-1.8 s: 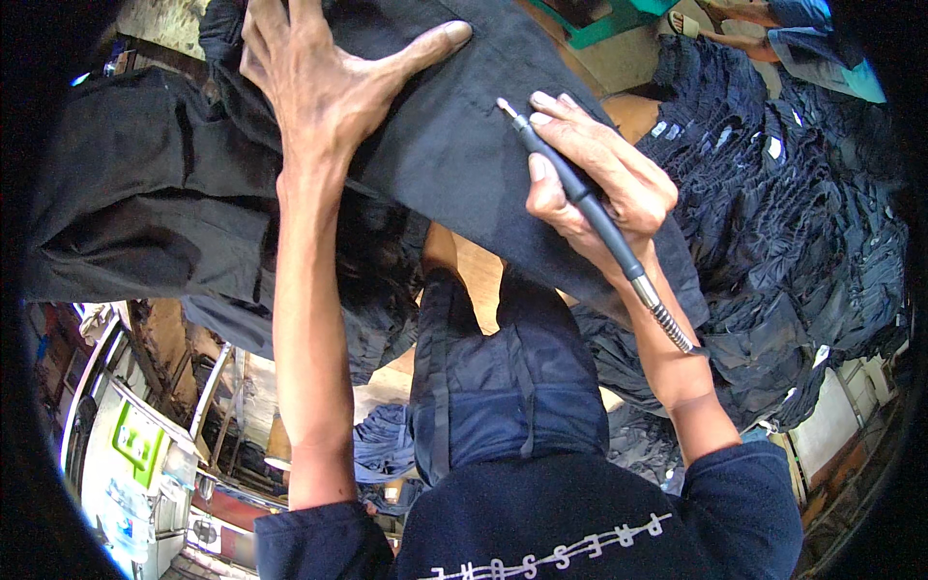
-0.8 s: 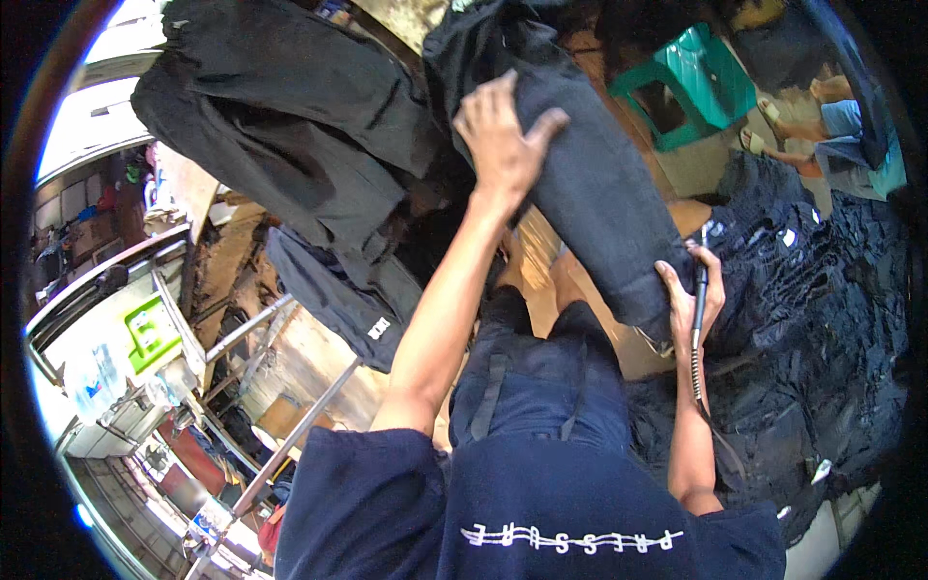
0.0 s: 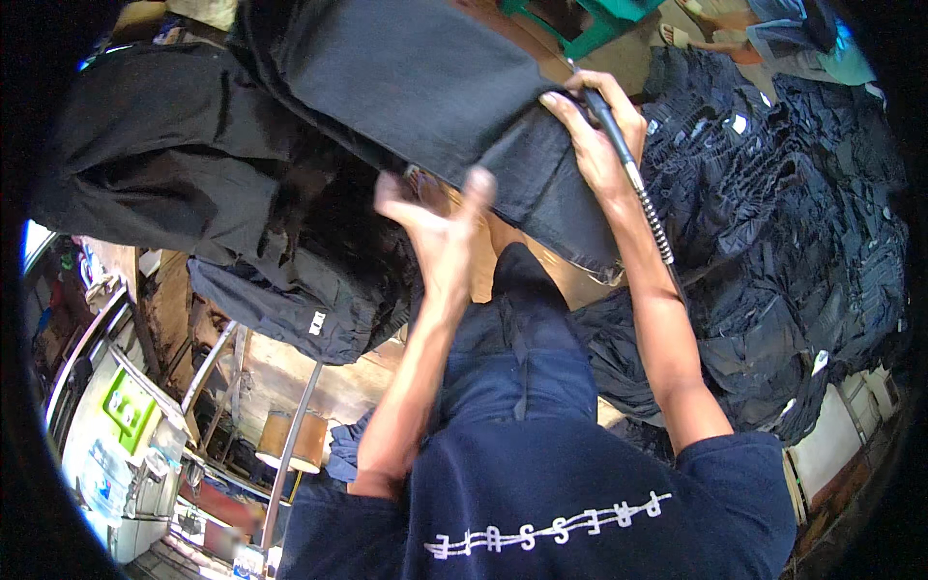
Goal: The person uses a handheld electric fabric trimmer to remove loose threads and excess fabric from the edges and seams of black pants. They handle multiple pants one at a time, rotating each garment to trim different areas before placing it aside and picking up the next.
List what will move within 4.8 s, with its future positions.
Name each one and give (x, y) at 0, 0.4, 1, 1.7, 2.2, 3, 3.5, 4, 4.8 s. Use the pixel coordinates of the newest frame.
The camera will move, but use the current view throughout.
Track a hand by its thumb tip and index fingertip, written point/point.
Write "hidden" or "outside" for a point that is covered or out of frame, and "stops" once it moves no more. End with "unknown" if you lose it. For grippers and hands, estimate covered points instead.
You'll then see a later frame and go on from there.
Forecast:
handheld electric trimmer: (619, 145) (625, 162) (647, 192) (590, 284) (592, 274) (592, 256) (591, 277) (609, 250) (604, 249)
black pants: (413, 87) (437, 115) (449, 133) (466, 161) (470, 159) (473, 159) (470, 158) (456, 148) (457, 148)
left hand: (489, 158)/(394, 156) (517, 218)/(475, 179) (518, 221)/(485, 192) (511, 235)/(483, 200) (513, 223)/(485, 204) (512, 224)/(485, 202) (506, 224)/(489, 215) (497, 222)/(483, 222) (490, 228)/(474, 234)
right hand: (549, 102)/(570, 89) (558, 122)/(581, 105) (602, 135)/(607, 121) (557, 258)/(550, 240) (561, 247)/(555, 227) (576, 232)/(571, 210) (558, 251)/(552, 233) (580, 227)/(578, 205) (583, 223)/(582, 203)

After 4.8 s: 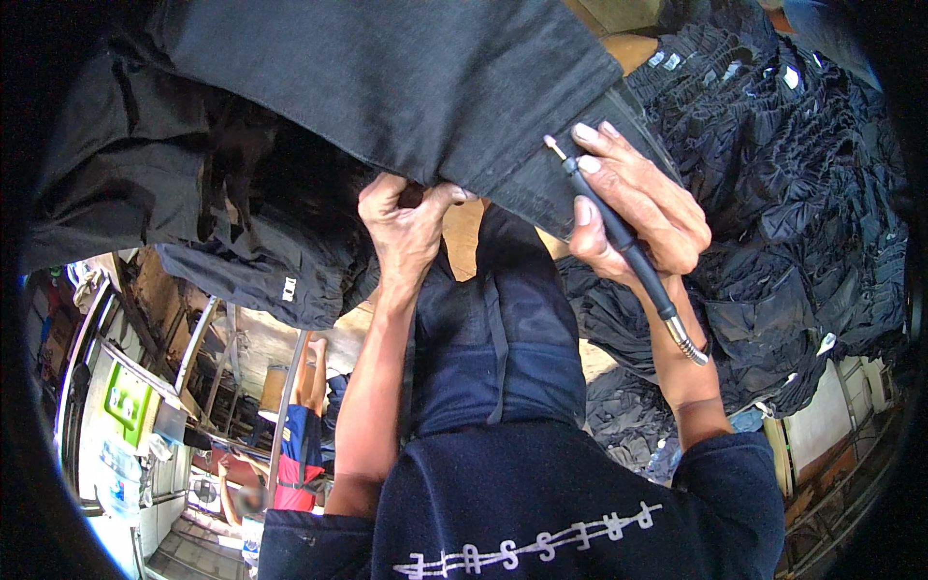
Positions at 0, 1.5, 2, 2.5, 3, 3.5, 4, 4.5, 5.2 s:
handheld electric trimmer: (619, 233) (642, 211) (624, 224) (613, 257) (622, 231) (644, 215) (732, 235) (673, 192) (813, 363)
black pants: (406, 80) (414, 82) (413, 86) (412, 88) (411, 86) (408, 85) (353, 15) outside (688, 202)
left hand: (456, 184)/(434, 194) (448, 182)/(432, 197) (452, 182)/(432, 198) (448, 182)/(430, 196) (451, 181)/(439, 192) (454, 186)/(435, 202) (414, 187)/(366, 140) outside (447, 75)/(424, 47)
right hand: (587, 189)/(587, 159) (614, 165)/(619, 129) (596, 186)/(596, 148) (570, 208)/(562, 176) (596, 189)/(593, 155) (617, 173)/(619, 133) (753, 161)/(736, 122) (635, 109)/(662, 95) (844, 335)/(851, 334)

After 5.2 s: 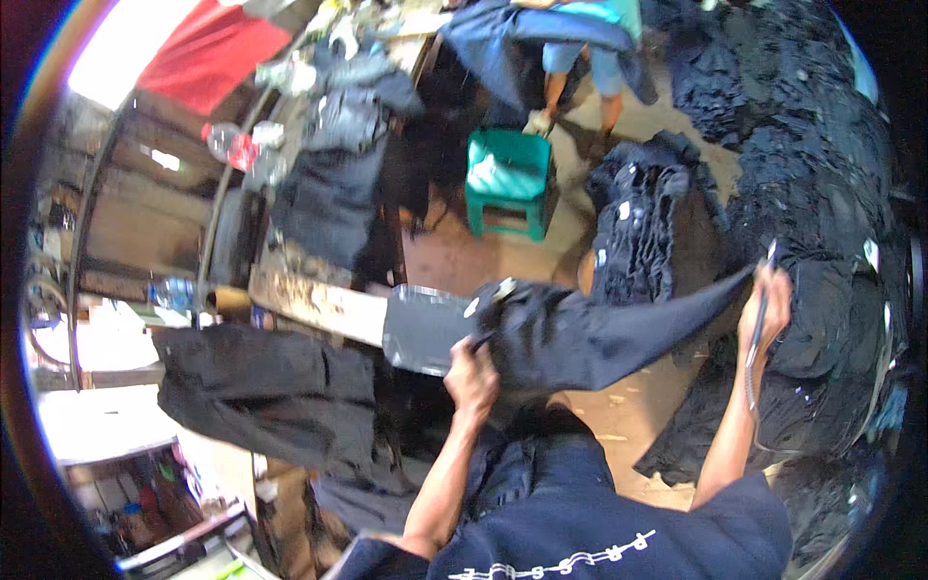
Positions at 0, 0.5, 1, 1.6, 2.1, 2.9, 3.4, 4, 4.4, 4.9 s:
handheld electric trimmer: (761, 312) (610, 202) (549, 356) (566, 357) (534, 356) (457, 362) (453, 359) (451, 354) (453, 351) (447, 347)
black pants: (573, 336) (481, 313) (469, 327) (461, 332) (446, 339) (433, 329) (433, 330) (432, 327) stops
left hand: (482, 347)/(470, 340) (409, 324)/(403, 321) (412, 302)/(415, 286) (438, 361)/(409, 356) (436, 350)/(409, 329) (428, 360)/(400, 342) (433, 361)/(400, 340) (436, 361)/(398, 341) (436, 362)/(396, 343) (436, 362)/(390, 347)
right hand: (760, 272)/(762, 264) (557, 185)/(557, 171) (517, 365)/(515, 342) (531, 345)/(530, 332) (502, 337)/(501, 316) (442, 359)/(429, 352) (441, 357)/(429, 349) (439, 351)/(430, 342) stops

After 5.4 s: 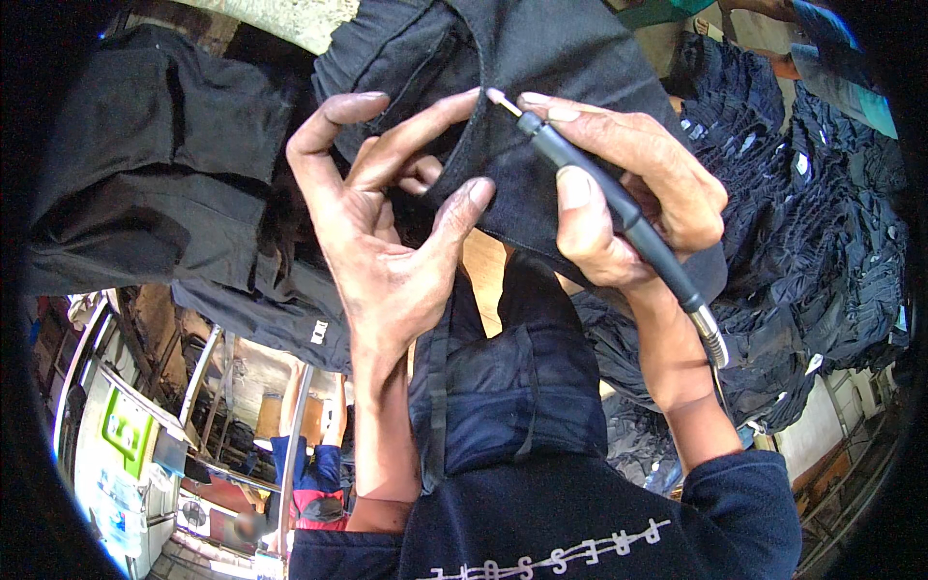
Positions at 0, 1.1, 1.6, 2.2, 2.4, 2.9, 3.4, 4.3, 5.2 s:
handheld electric trimmer: (624, 207) (622, 215) (614, 232) (598, 245) (594, 250) (740, 292) (717, 298) (706, 177) (657, 333)
black pants: (551, 70) (541, 80) (539, 94) (543, 103) (536, 106) (585, 142) (538, 115) (520, 127) (544, 192)
left hand: (488, 186)/(364, 94) (488, 186)/(359, 88) (488, 185)/(354, 87) (480, 186)/(359, 86) (474, 185)/(359, 84) (504, 159)/(441, 29) (521, 112)/(285, 67) (585, 255)/(532, 192) (576, 267)/(526, 221)
right hand: (576, 158)/(568, 115) (567, 169)/(556, 120) (552, 186)/(542, 141) (544, 200)/(518, 168) (539, 214)/(512, 181) (732, 229)/(719, 193) (684, 239)/(725, 221) (648, 135)/(676, 106) (632, 300)/(632, 287)

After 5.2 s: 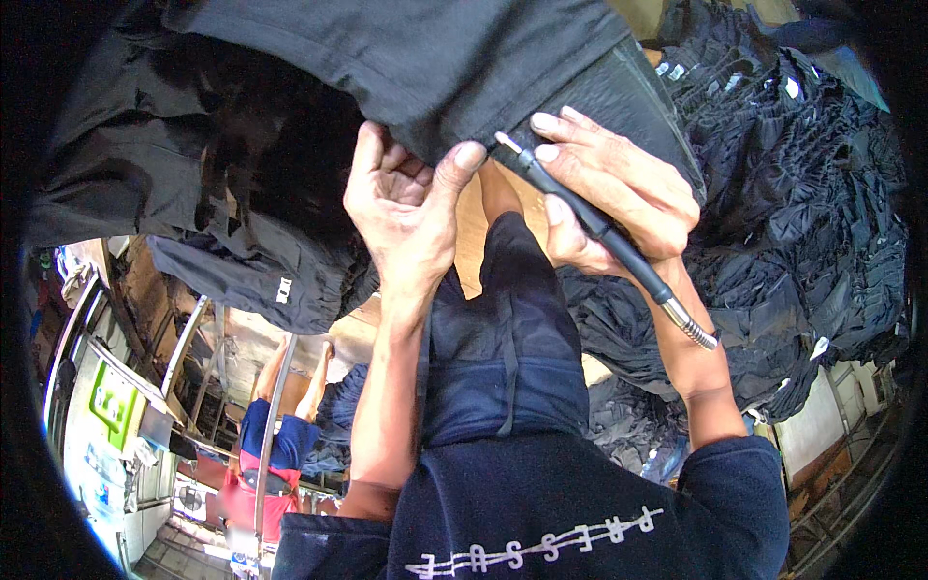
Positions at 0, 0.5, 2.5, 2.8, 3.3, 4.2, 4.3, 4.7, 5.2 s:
handheld electric trimmer: (599, 225) (604, 221) (648, 196) (641, 201) (623, 205) (656, 171) (659, 168) (651, 181) (633, 192)
left hand: (478, 144)/(418, 101) (476, 145)/(410, 95) (458, 153)/(434, 134) (458, 139)/(447, 108) (462, 133)/(452, 108) (453, 143)/(447, 114) (451, 145)/(445, 116) (452, 145)/(445, 108) (461, 135)/(453, 109)
right hand: (560, 182)/(547, 154) (569, 178)/(559, 146) (611, 158)/(610, 112) (599, 158)/(595, 118) (591, 171)/(579, 130) (626, 140)/(631, 94) (631, 137)/(634, 90) (620, 140)/(623, 97) (590, 168)/(594, 119)

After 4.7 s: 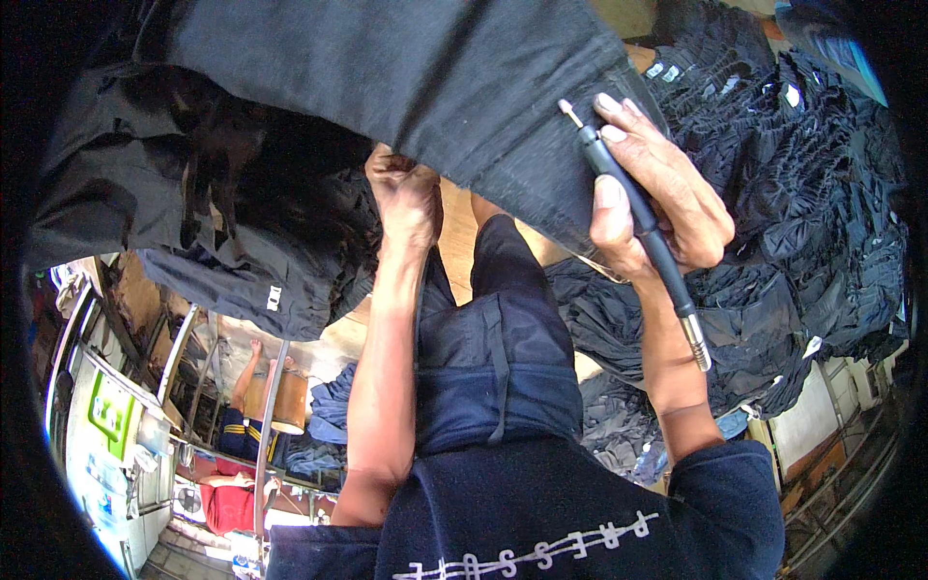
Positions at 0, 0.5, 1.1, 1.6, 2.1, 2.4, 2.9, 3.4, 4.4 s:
handheld electric trimmer: (639, 215) (619, 232) (598, 249) (630, 225) (622, 231) (603, 253) (650, 120) (660, 266) (671, 355)
black pants: (413, 80) (420, 82) (416, 81) (420, 81) (416, 76) (411, 69) outside (480, 51) (619, 201)
right hand: (608, 170)/(613, 121) (574, 203)/(580, 150) (567, 207)/(550, 173) (589, 188)/(587, 139) (589, 189)/(585, 142) (569, 211)/(557, 177) (596, 41)/(635, 26) (689, 216)/(699, 209) (680, 339)/(687, 335)

